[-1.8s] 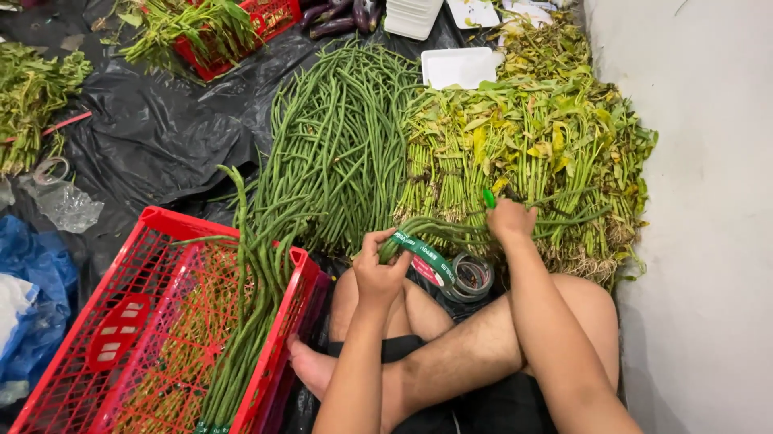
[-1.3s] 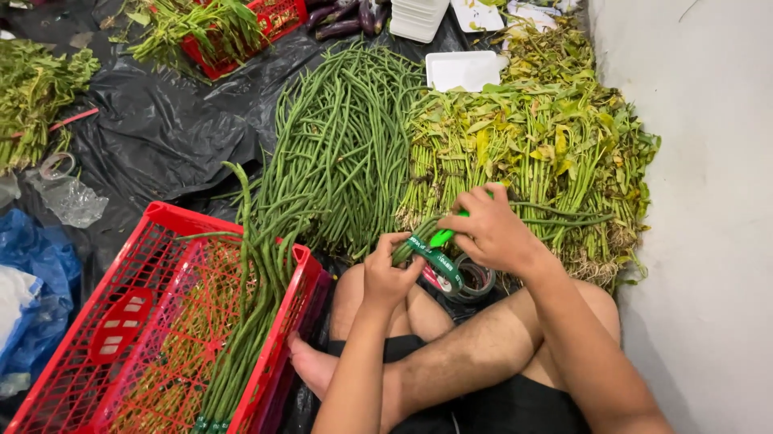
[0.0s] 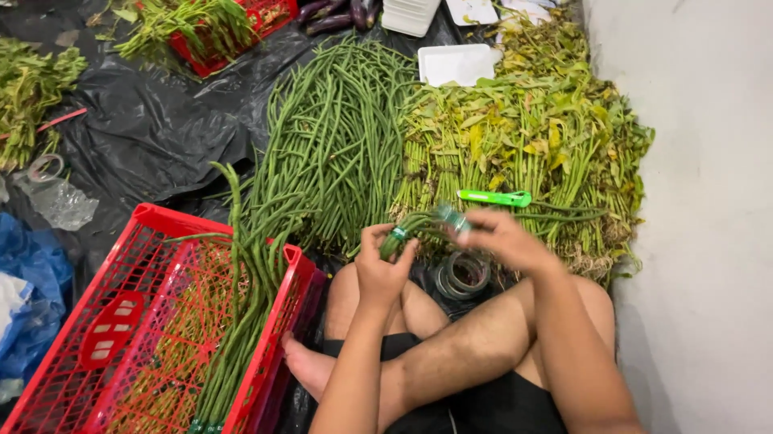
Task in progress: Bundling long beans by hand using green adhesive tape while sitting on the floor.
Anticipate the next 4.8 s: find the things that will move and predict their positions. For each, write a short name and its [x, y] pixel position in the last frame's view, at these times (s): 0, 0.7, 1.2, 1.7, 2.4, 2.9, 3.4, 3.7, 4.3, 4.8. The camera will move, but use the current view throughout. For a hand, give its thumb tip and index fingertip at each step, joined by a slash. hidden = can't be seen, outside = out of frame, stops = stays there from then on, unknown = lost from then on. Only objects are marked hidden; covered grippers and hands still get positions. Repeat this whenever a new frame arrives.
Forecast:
taped bundle of long beans: [425, 219] [473, 226] [459, 230] [286, 267] [193, 291] [221, 297] [237, 309] [237, 313] [240, 322] [243, 304]
roll of green tape: [453, 222] [455, 172] stops
left hand: [412, 243]/[393, 228] [418, 248]/[417, 240] [394, 267]/[369, 278] [208, 359]/[187, 373] [152, 393]/[158, 384] [187, 392]/[191, 385] [198, 399]/[203, 395] [194, 408]/[204, 403] [195, 401]/[199, 399] [202, 396]/[203, 394]
right hand: [456, 238]/[447, 236] [442, 225]/[428, 207] [423, 224]/[421, 209] [337, 228]/[335, 207] [215, 236]/[208, 218] [227, 242]/[227, 238] [243, 255]/[248, 250] [238, 254]/[249, 251] [245, 305]/[233, 305] [251, 280]/[260, 251]

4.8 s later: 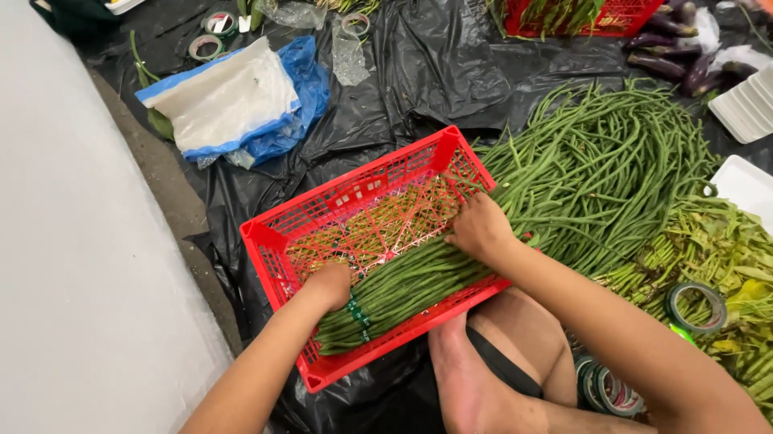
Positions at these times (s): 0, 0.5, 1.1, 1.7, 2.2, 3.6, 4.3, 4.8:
left hand: [342, 288]/[340, 286] [341, 290]/[338, 286] [341, 290]/[337, 286] [343, 291]/[341, 288] [339, 286]/[337, 285] [461, 287]/[451, 232] [377, 261]/[366, 255] [336, 305]/[328, 295]
right hand: [446, 242]/[467, 225] [452, 254]/[476, 232] [459, 247]/[478, 223] [466, 224]/[457, 199] [441, 244]/[439, 229] [526, 216]/[521, 192] [506, 231]/[498, 209] [482, 274]/[475, 260]

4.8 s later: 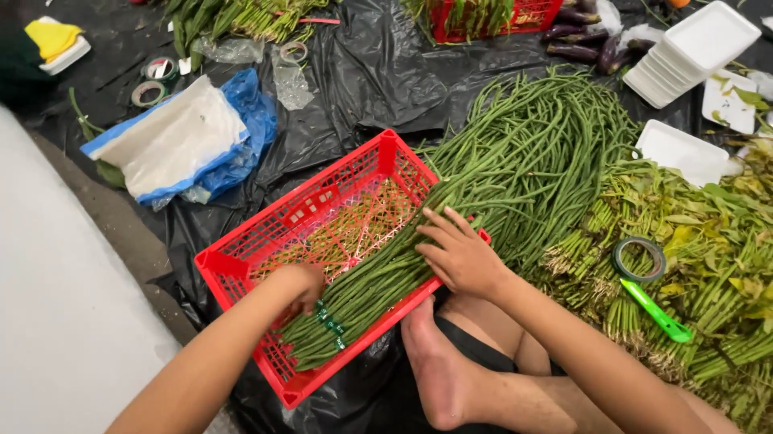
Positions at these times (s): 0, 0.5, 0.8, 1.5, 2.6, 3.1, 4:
handful of long beans: hidden hidden hidden hidden hidden [563, 223] [600, 236]
left hand: [309, 318]/[301, 310] [411, 265]/[392, 231] [415, 223]/[405, 201] [522, 224]/[522, 196] [520, 208]/[516, 209] [544, 253]/[540, 255] [520, 265]/[512, 265]
right hand: [425, 257]/[419, 245] [508, 278]/[500, 264] [576, 280]/[564, 271] [549, 307]/[544, 298] [548, 295]/[545, 286] [570, 271]/[559, 269] [603, 276]/[586, 273]

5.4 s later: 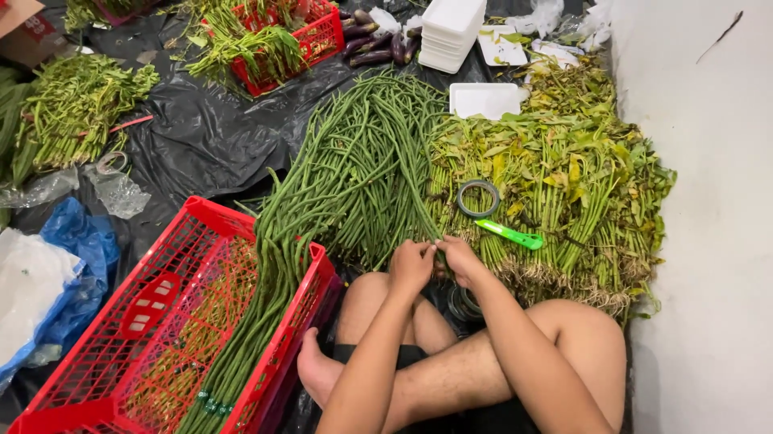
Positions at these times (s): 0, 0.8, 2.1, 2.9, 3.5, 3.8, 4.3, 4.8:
handful of long beans: [419, 205] [422, 196] [412, 205] [637, 184] [552, 125] [525, 106] [455, 225] [449, 218]
left hand: [429, 246]/[430, 250] [427, 233]/[413, 234] [427, 207]/[415, 186] [397, 208]/[402, 183] [403, 194]/[402, 181] [433, 204]/[453, 214] [459, 234]/[465, 241] [454, 242]/[462, 228]
right hand: [437, 240]/[434, 240] [442, 227]/[439, 230] [425, 234]/[419, 249] [668, 253]/[652, 270] unknown

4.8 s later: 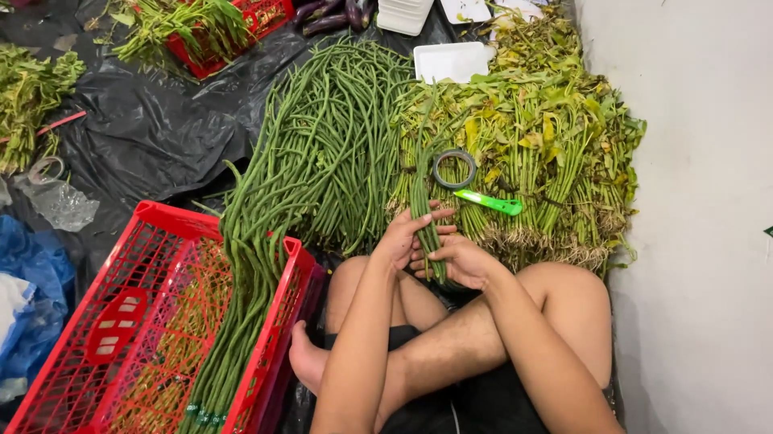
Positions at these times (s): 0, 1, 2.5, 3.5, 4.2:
roll of green tape: [454, 169] [454, 169] [447, 176] [418, 209] [426, 208]
handful of long beans: [420, 193] [403, 181] [406, 193] [394, 194] [401, 189]
left hand: [428, 217]/[435, 202] [391, 195]/[401, 210] [418, 211]/[423, 225] [417, 217]/[413, 211] [424, 210]/[419, 213]
right hand: [430, 252]/[418, 243] [418, 258]/[419, 267] [443, 206]/[447, 194] [430, 233]/[423, 220] [440, 221]/[429, 221]

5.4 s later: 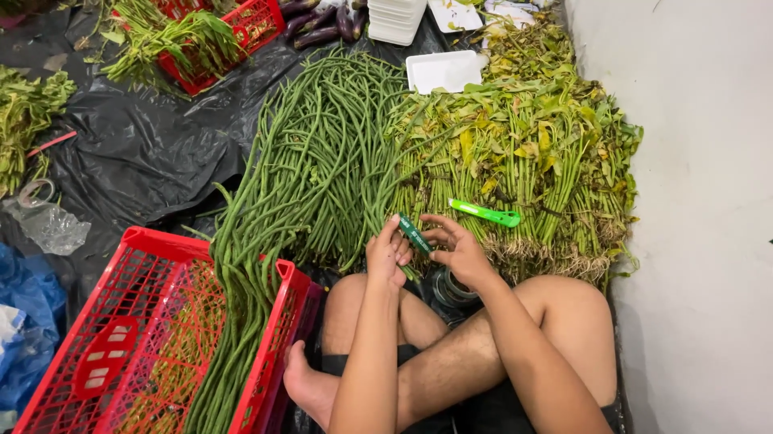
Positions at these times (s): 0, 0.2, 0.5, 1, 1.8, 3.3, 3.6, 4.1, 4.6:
roll of green tape: [414, 235] [415, 236] [416, 238] [424, 230] [432, 233] [445, 246] [447, 247] [446, 247] [439, 248]
handful of long beans: [386, 199] [386, 199] [387, 201] [394, 198] [396, 199] [435, 190] stops
left hand: [395, 217]/[390, 238] [396, 215]/[393, 240] [400, 215]/[398, 237] [392, 212]/[395, 242] [411, 221]/[407, 235] [442, 239]/[435, 243] [447, 236]/[438, 244] [444, 237]/[438, 244] [453, 253]/[441, 250]
right hand: [428, 258]/[422, 218] [429, 259]/[422, 219] [426, 252]/[421, 221] [417, 248]/[434, 206] [421, 240]/[447, 199] [479, 279]/[470, 261] [492, 275]/[483, 259] [463, 251]/[456, 232] [474, 243]/[474, 216]

